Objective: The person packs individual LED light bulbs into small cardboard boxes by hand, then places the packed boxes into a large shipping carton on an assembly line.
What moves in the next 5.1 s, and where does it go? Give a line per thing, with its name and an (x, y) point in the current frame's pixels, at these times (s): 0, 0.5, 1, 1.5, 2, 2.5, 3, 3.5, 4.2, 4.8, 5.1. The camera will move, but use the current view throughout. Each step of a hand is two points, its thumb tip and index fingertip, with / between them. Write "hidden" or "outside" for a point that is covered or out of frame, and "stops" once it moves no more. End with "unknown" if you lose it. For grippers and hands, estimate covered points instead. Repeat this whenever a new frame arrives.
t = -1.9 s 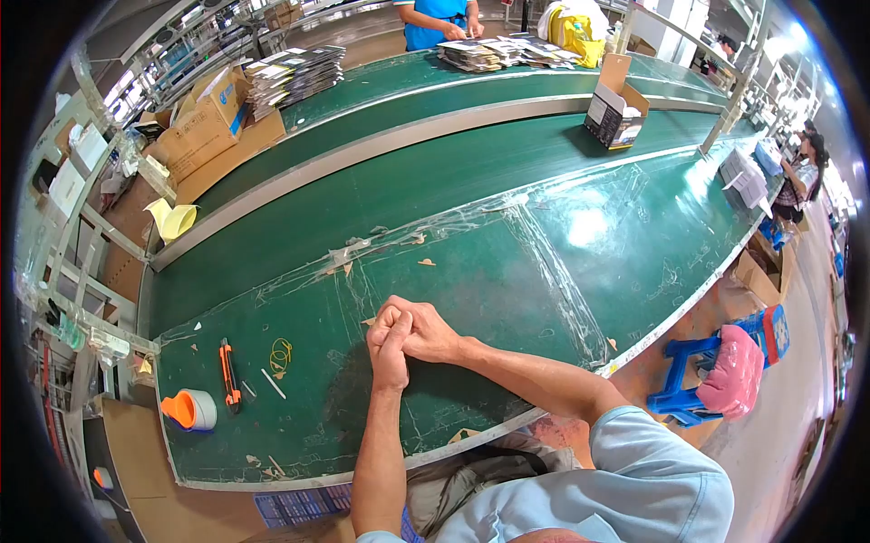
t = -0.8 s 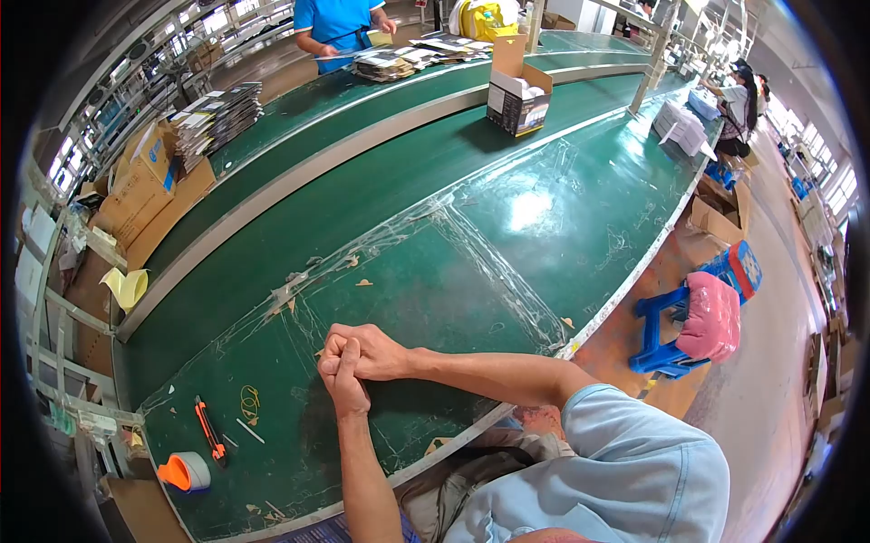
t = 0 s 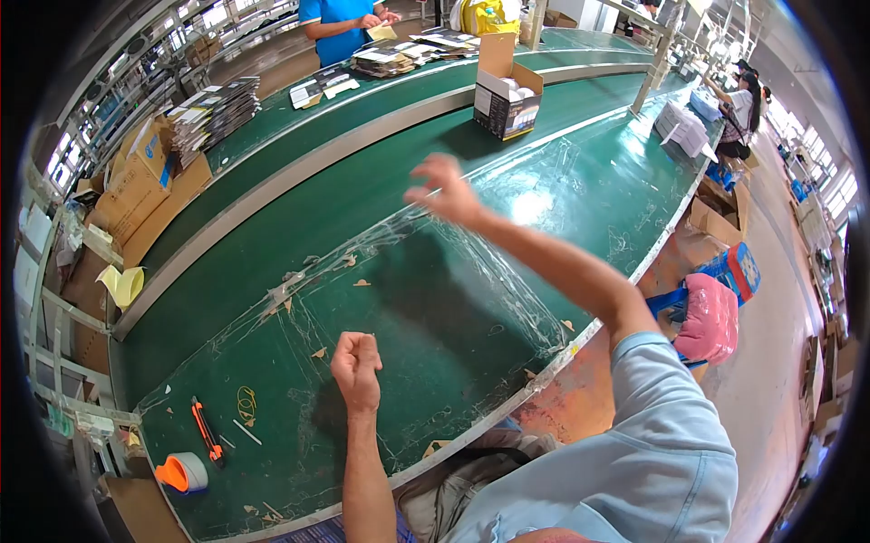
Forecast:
small black cardboard box of light bulbs: (507, 100) (474, 114) (376, 233) (323, 405) (319, 402) (320, 401) (323, 417) (318, 427) (325, 419) stops
left hand: (359, 336)/(366, 346) (380, 336)/(369, 351) (346, 338)/(333, 326) (256, 448)/(251, 405) (289, 412)/(252, 390) (300, 409)/(256, 385) (289, 416)/(270, 396) (358, 460)/(323, 445) (383, 449)/(342, 444) (345, 478)/(295, 475) (330, 453)/(284, 437)
right hand: (407, 196)/(414, 173) (467, 107)/(476, 103) (417, 241)/(410, 214) (345, 316)/(329, 302) (309, 375)/(303, 334) (313, 380)/(299, 343) (344, 421)/(314, 393) (347, 433)/(304, 395) (374, 437)/(303, 393) (359, 416)/(298, 401) (359, 421)/(304, 407)

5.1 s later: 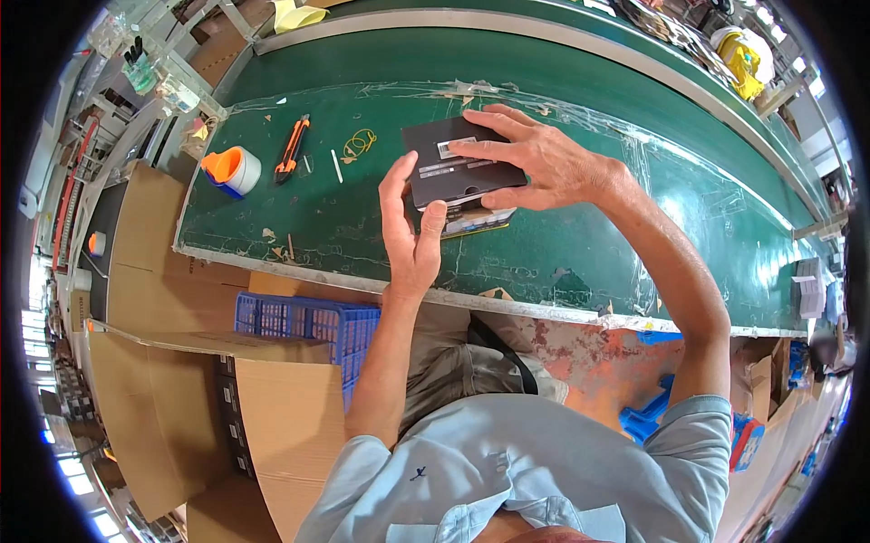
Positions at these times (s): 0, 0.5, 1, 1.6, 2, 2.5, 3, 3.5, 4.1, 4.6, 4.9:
small black cardboard box of light bulbs: (462, 170) (467, 167) (464, 169) (467, 158) (464, 157) (465, 158) (464, 161) (467, 176) hidden (162, 420) (217, 452)
left hand: (442, 201)/(411, 157) (451, 207)/(438, 175) (471, 210)/(459, 165) (480, 201)/(471, 154) (477, 202)/(470, 154) (477, 201)/(470, 154) (477, 200)/(469, 155) (488, 201)/(486, 128) unknown
right hand: (488, 200)/(455, 149) (507, 215)/(471, 175) (507, 216)/(474, 176) (494, 206)/(500, 196) (489, 193)/(495, 184) (485, 208)/(486, 197) (485, 198)/(487, 188) (571, 148)/(568, 148) (548, 181)/(550, 184) (545, 184)/(549, 183) (550, 178)/(554, 174)

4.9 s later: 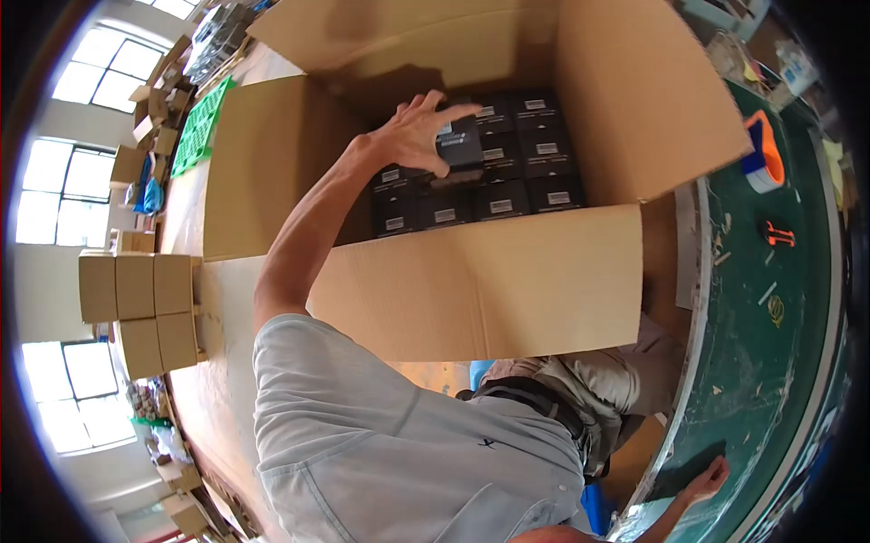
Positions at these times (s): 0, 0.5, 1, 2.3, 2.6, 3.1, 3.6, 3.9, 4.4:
small black cardboard box of light bulbs: (451, 141) (383, 214) (368, 218) hidden hidden hidden hidden hidden hidden
left hand: (438, 168)/(476, 104) (401, 226)/(413, 192) (391, 221)/(408, 181) (761, 460)/(758, 445) (757, 452)/(753, 438) (732, 470)/(732, 457) (692, 483)/(696, 472) (701, 480)/(702, 476) (704, 474)/(711, 481)
right hand: (721, 460)/(721, 459) (722, 458)/(722, 457) (719, 457)/(719, 457) (726, 459)/(720, 465) (725, 457)/(720, 463) (721, 460)/(722, 460) (765, 398)/(770, 394) (770, 383)/(776, 377) (777, 321)/(782, 316)

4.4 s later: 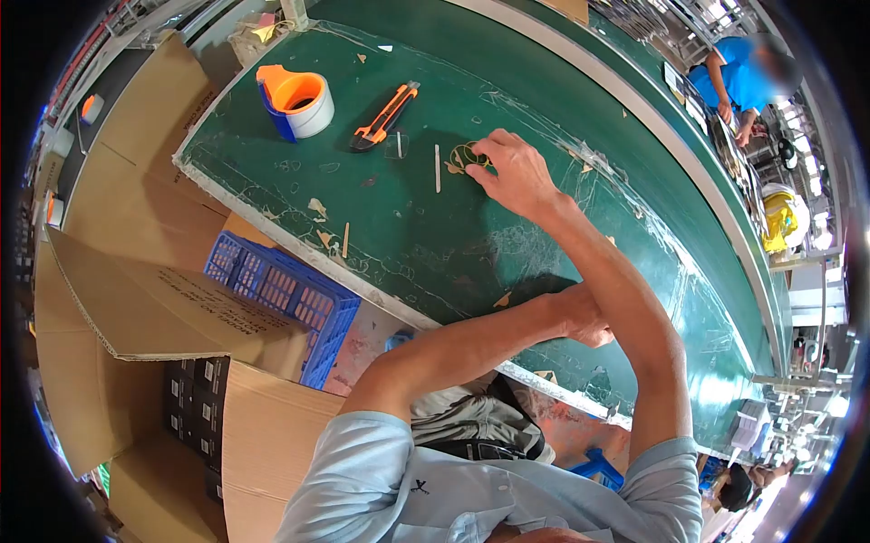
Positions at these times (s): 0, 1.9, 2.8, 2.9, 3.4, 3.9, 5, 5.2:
small brown cardboard scrap: (454, 168) (454, 168) (454, 168) (469, 88) (467, 7) stops
left hand: (612, 328)/(627, 321) (608, 280)/(611, 284) (616, 305)/(628, 295) (616, 307)/(627, 298) (626, 302)/(640, 289) (618, 312)/(606, 307) (619, 298)/(604, 292) (619, 298)/(604, 293)
right hand: (478, 167)/(477, 155) (417, 215)/(404, 204) (481, 107)/(469, 98) (494, 102)/(485, 92) (467, 84)/(460, 83) (640, 146)/(635, 137) (629, 181)/(628, 171) (641, 191)/(640, 183)

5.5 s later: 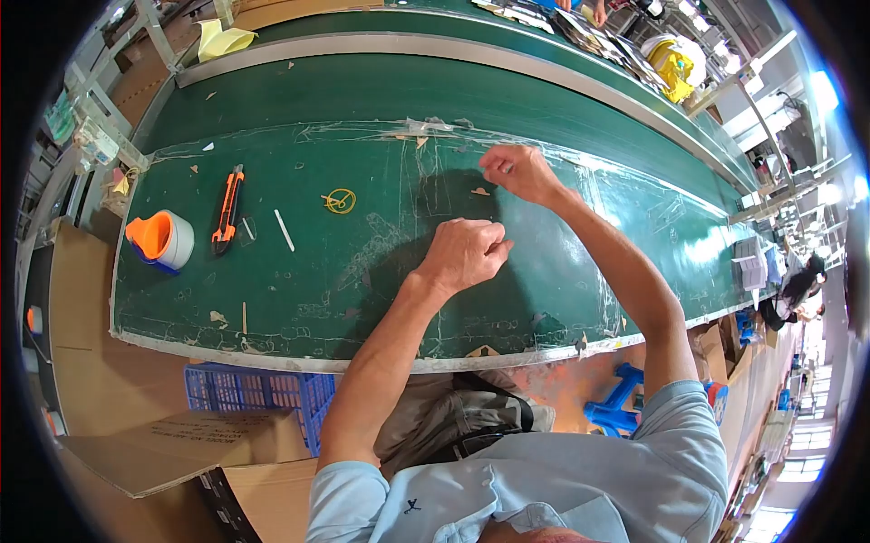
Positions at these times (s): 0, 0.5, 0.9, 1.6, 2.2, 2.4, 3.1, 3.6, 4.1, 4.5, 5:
small brown cardboard scrap: (480, 191) (480, 191) (480, 191) (480, 191) (480, 191) (480, 191) (480, 191) (465, 164) (414, 156) (378, 152) (371, 143)
right hand: (487, 172)/(485, 163) (484, 192)/(482, 188) (483, 189)/(478, 182) (468, 148)/(468, 145) (531, 129)/(524, 125) (504, 158)/(496, 154) (488, 153)/(482, 151) (471, 148)/(467, 144) (454, 152)/(438, 141) (379, 135)/(372, 131) (377, 118)/(372, 116)

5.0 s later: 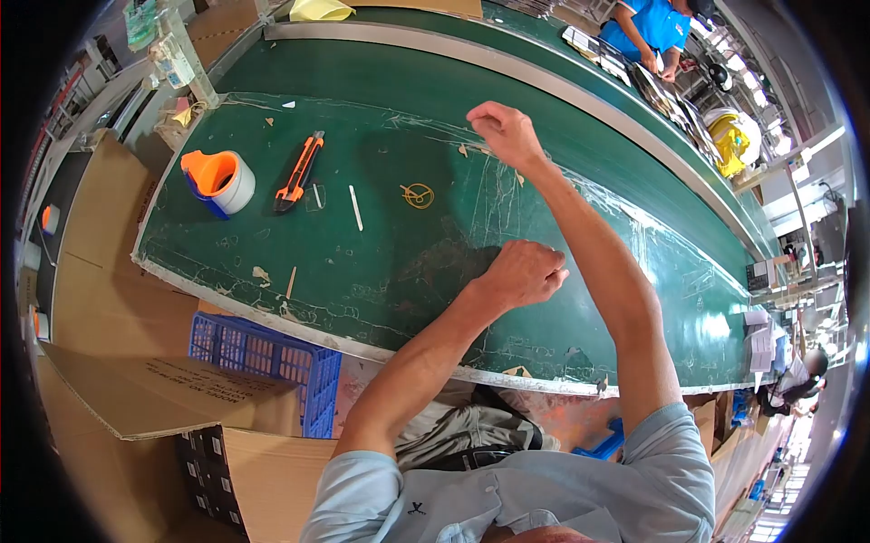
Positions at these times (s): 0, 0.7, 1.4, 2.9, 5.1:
right hand: (475, 128)/(469, 124) (465, 131)/(459, 127) (459, 149)/(448, 138) (627, 202)/(627, 198) unknown

